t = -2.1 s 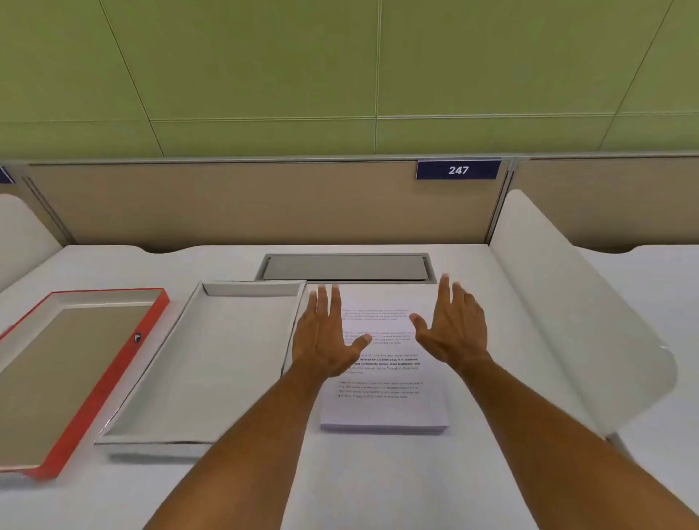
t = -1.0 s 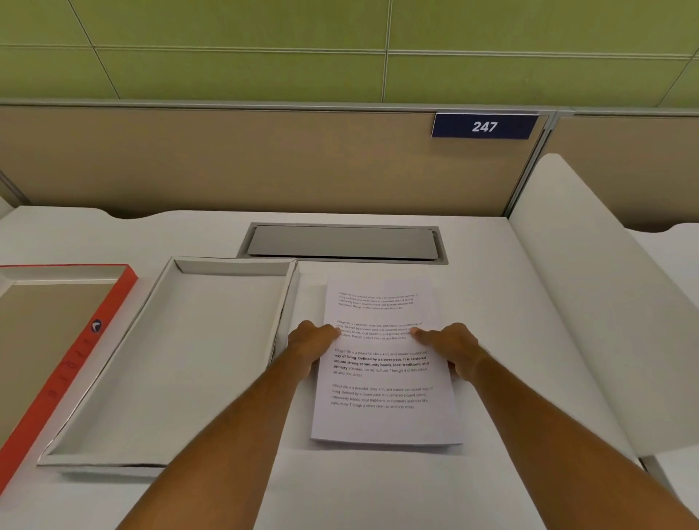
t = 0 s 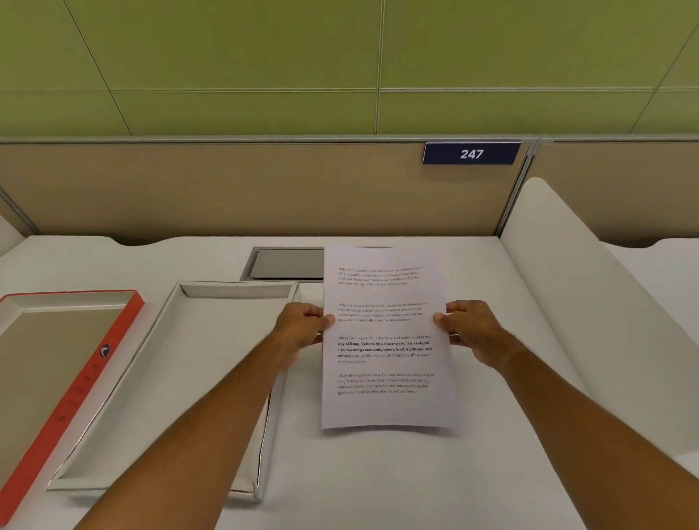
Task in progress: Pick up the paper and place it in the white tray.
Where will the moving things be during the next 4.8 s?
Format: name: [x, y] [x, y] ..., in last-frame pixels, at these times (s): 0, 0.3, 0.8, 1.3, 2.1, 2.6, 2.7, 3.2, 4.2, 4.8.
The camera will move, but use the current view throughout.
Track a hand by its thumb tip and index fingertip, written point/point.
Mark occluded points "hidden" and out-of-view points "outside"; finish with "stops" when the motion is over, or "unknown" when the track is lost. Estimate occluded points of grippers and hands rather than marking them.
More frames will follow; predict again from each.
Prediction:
stack of printed paper: [384, 332] [386, 297] [390, 307] [389, 310] [375, 306] [272, 310] [238, 322] [199, 362] [208, 371] [198, 370]
left hand: [330, 319]/[327, 319] [323, 299]/[319, 293] [327, 303]/[320, 294] [328, 305]/[320, 294] [308, 295]/[304, 289] [205, 291]/[201, 294] [180, 299]/[179, 304] [154, 341]/[147, 339] [166, 348]/[162, 343] [149, 448]/[159, 364]
right hand: [434, 316]/[434, 317] [443, 297]/[445, 292] [445, 300]/[447, 290] [445, 312]/[447, 298] [439, 290]/[438, 287] [332, 282]/[336, 287] [303, 293]/[310, 292] [253, 339]/[260, 338] [257, 344]/[262, 341] [200, 440]/[244, 368]

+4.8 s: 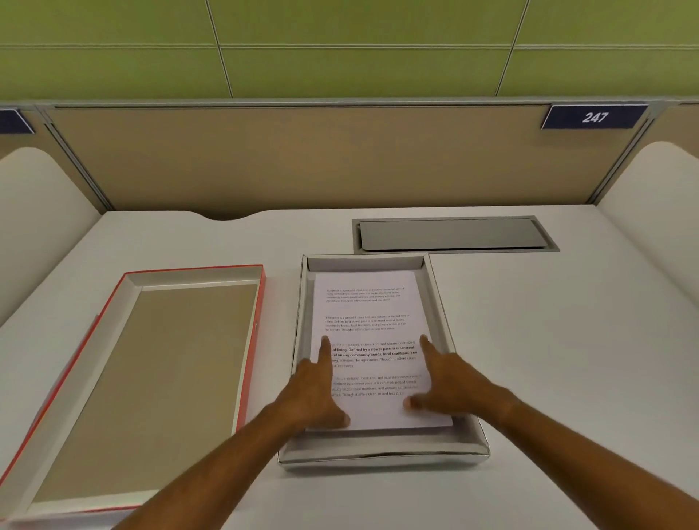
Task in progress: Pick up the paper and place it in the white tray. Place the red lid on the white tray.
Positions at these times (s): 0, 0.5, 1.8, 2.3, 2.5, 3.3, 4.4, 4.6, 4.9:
left hand: [353, 418]/[332, 337] [337, 424]/[324, 347] [310, 271]/[325, 309] [305, 267]/[315, 315] [306, 268]/[315, 315] [330, 284]/[324, 310] [282, 396]/[239, 337] [258, 381]/[228, 341] [245, 364]/[236, 360]
right hand: [404, 409]/[417, 338] [416, 424]/[415, 348] [411, 275]/[400, 299] [417, 269]/[413, 294] [416, 270]/[409, 296] [390, 297]/[416, 282] [304, 407]/[340, 324] [291, 392]/[330, 317] [275, 371]/[318, 308]

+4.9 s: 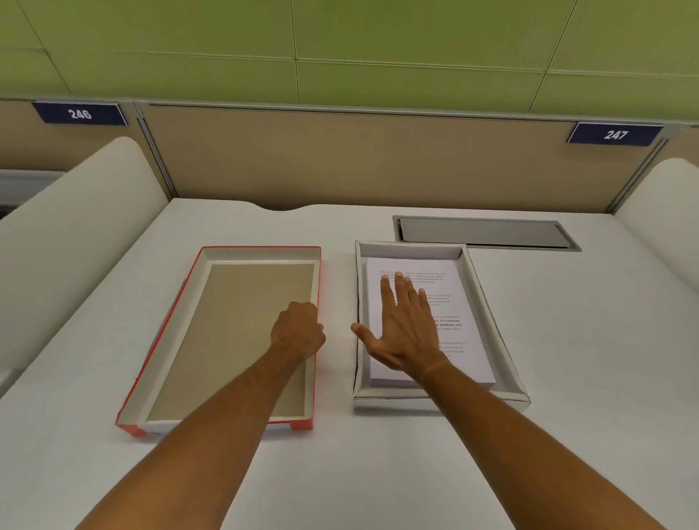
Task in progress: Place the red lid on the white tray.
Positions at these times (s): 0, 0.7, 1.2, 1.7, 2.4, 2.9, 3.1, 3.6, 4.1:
red box lid: [240, 330] [273, 277] [317, 230] [401, 275] [426, 303] [421, 314] stops
left hand: [318, 322]/[308, 320] [286, 206]/[288, 212] [250, 175]/[254, 183] [332, 257]/[329, 269] [366, 293]/[355, 302] [366, 304]/[356, 310] [364, 302]/[356, 306] [359, 302]/[353, 301] [371, 289]/[355, 285]
right hand: [354, 321]/[386, 275] [351, 280]/[373, 264] [389, 258]/[379, 266] [480, 271]/[474, 277] [495, 294]/[490, 298] [490, 307]/[488, 311] [488, 303]/[491, 310] [485, 303]/[488, 304] [477, 289]/[488, 294]

